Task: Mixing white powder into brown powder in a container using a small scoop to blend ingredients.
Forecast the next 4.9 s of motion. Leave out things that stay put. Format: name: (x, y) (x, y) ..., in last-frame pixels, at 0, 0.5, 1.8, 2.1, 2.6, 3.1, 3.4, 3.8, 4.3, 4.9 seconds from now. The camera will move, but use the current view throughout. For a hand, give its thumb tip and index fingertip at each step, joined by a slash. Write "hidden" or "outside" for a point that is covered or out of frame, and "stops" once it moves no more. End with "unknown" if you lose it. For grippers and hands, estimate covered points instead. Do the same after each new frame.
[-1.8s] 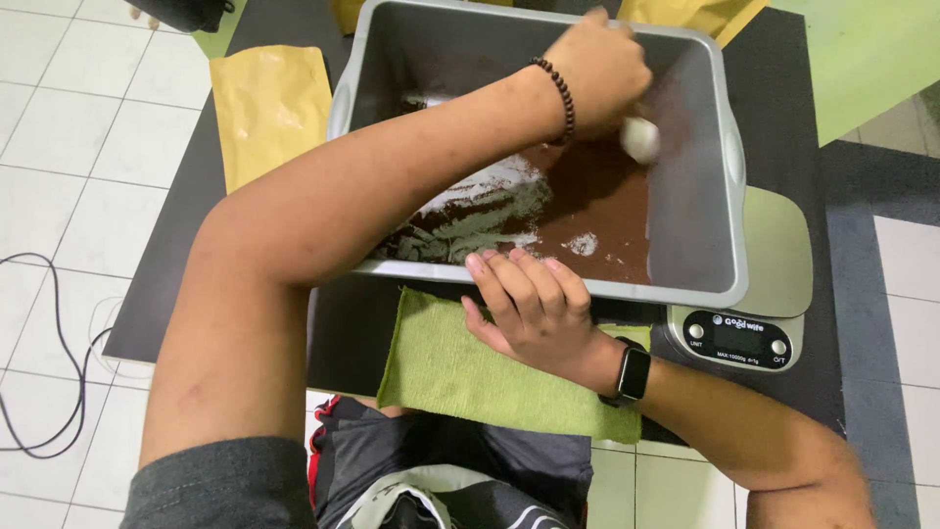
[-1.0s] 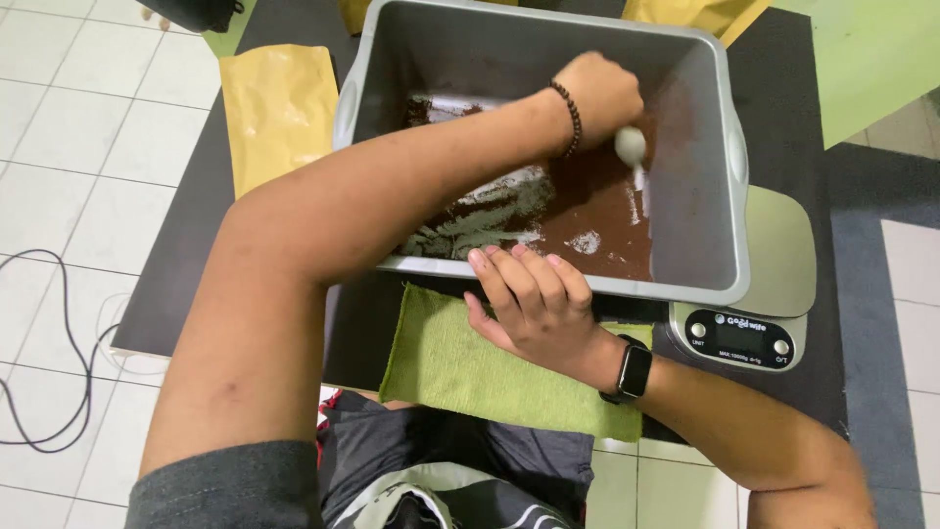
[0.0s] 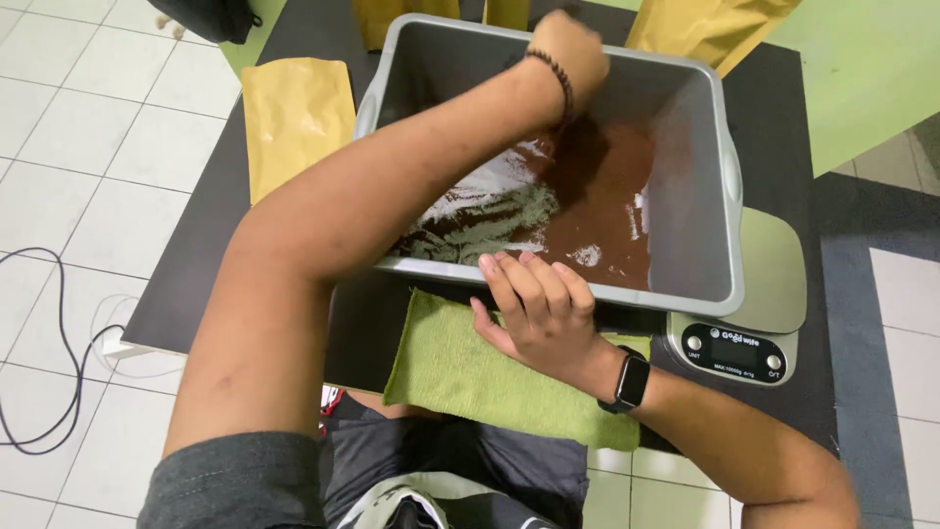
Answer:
small white plastic scoop: (633, 147) (634, 136) (635, 126) (645, 132) (629, 175) (620, 136) (607, 139) (599, 126) (583, 136) (606, 142)
left hand: (591, 100)/(583, 90) (617, 122)/(607, 118) (626, 115)/(612, 121) (626, 121)/(617, 124) (623, 146)/(613, 143) (622, 124)/(598, 123) (615, 140)/(596, 118) (602, 98)/(594, 102) (586, 132)/(585, 96) (595, 78)/(593, 90)

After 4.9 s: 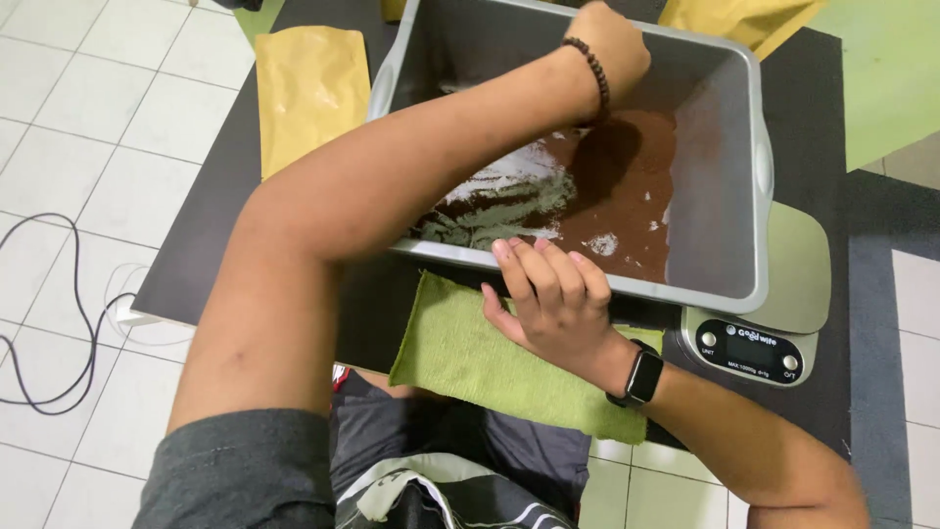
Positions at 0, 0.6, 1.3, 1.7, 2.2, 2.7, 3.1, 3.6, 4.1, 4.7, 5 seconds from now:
small white plastic scoop: (631, 125) (656, 132) (658, 132) (681, 159) (655, 194) (641, 156) (644, 165) (625, 194) (579, 206) (652, 167) (644, 190)
left hand: (622, 56)/(619, 70) (650, 113)/(639, 106) (642, 117)/(634, 121) (658, 126)/(649, 125) (655, 144)/(645, 138) (634, 120)/(650, 137) (611, 118)/(615, 117) (599, 138)/(592, 135) (557, 149)/(549, 145) (608, 145)/(602, 135) (612, 146)/(615, 146)

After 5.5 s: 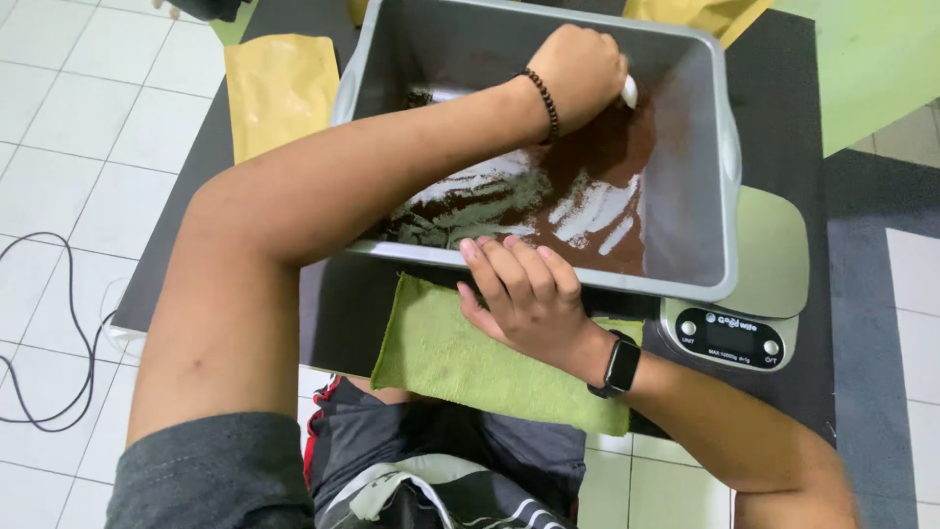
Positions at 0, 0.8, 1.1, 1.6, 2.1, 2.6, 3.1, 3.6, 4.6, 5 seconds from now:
small white plastic scoop: (629, 91) (625, 98) (625, 96) (627, 92) (628, 88) (611, 123) (641, 124) (634, 143) (584, 113) (564, 101)
left hand: (605, 89)/(590, 92) (610, 95)/(592, 105) (575, 87)/(565, 98) (569, 111)/(564, 91) (597, 85)/(595, 90) (605, 108)/(593, 119) (621, 115)/(601, 123) (623, 127)/(607, 128) (574, 83)/(560, 84) (576, 100)/(544, 75)

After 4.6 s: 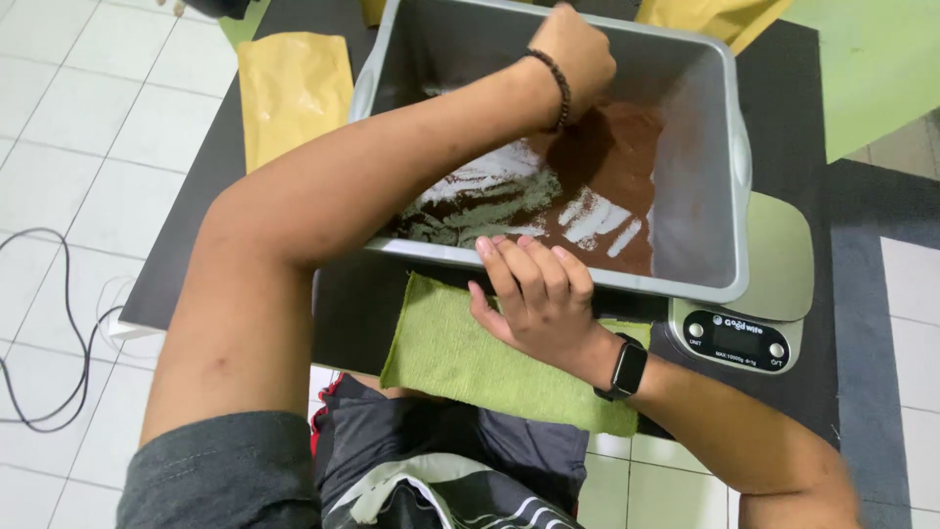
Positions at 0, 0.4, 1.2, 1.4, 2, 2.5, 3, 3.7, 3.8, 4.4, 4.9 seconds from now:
small white plastic scoop: (596, 117) (577, 105) (615, 164) (629, 162) (627, 133) (629, 112) (635, 119) (645, 130) (617, 154) (634, 209) (633, 174)
left hand: (587, 88)/(573, 89) (589, 104)/(557, 79) (620, 133)/(606, 135) (621, 140)/(602, 135) (636, 96)/(620, 108) (634, 81)/(616, 92) (561, 106)/(526, 102) (602, 129)/(607, 128) (600, 122)/(597, 128) (638, 173)/(617, 165) (626, 141)/(616, 149)

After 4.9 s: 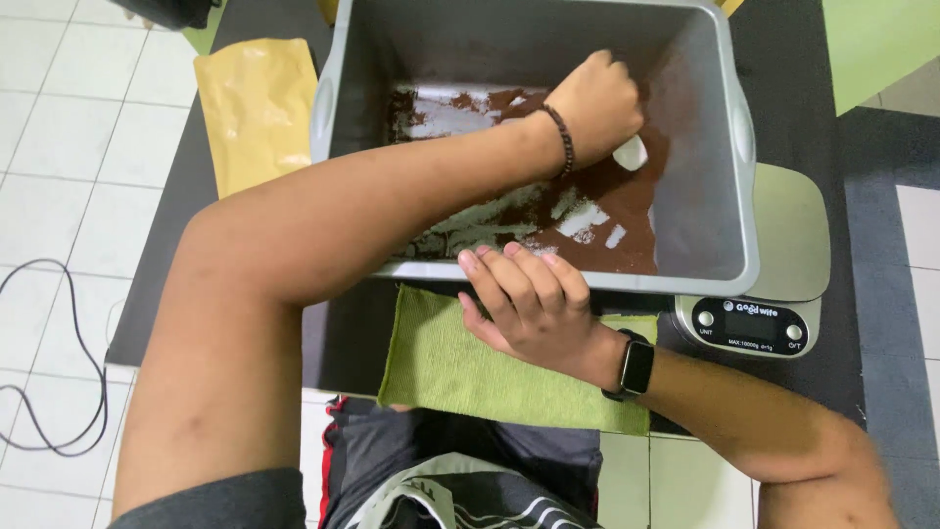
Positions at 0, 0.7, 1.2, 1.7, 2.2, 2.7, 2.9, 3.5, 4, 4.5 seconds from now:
small white plastic scoop: (629, 153) (637, 105) hidden hidden hidden hidden (614, 102) (636, 121) (642, 140) (628, 144)
left hand: (619, 118)/(609, 128) (617, 86)/(602, 96) (593, 67)/(563, 68) (594, 79)/(585, 80) (605, 77)/(597, 93) (613, 75)/(602, 86) (615, 77)/(603, 88) (624, 99)/(605, 103) (639, 114)/(621, 118) (638, 114)/(622, 119)

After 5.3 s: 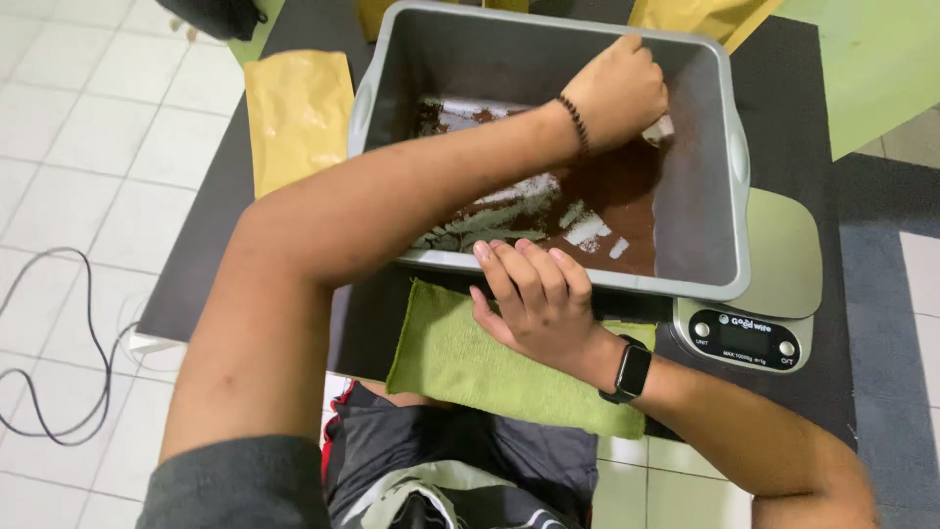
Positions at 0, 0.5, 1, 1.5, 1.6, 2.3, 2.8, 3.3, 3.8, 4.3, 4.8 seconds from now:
small white plastic scoop: (658, 129) (645, 114) (592, 92) (610, 105) (613, 108) (635, 124) (608, 129) (575, 135) (627, 172) (647, 181) (637, 216)
left hand: (640, 113)/(626, 118) (624, 102)/(613, 107) (582, 66)/(574, 75) (578, 98)/(573, 94) (608, 89)/(600, 93) (631, 99)/(624, 106) (600, 55)/(594, 62) (554, 120)/(533, 115) (608, 152)/(605, 144) (633, 155)/(624, 147) (610, 194)/(605, 187)
right hand: (474, 288)/(481, 247) (474, 284)/(482, 242) (602, 185)/(622, 153) (669, 102)/(750, 89) (666, 104)/(745, 87) (692, 92)/(730, 110) (700, 84)/(733, 105) (694, 115)/(734, 81) (481, 292)/(515, 237) (493, 294)/(497, 253) (495, 299)/(497, 254)

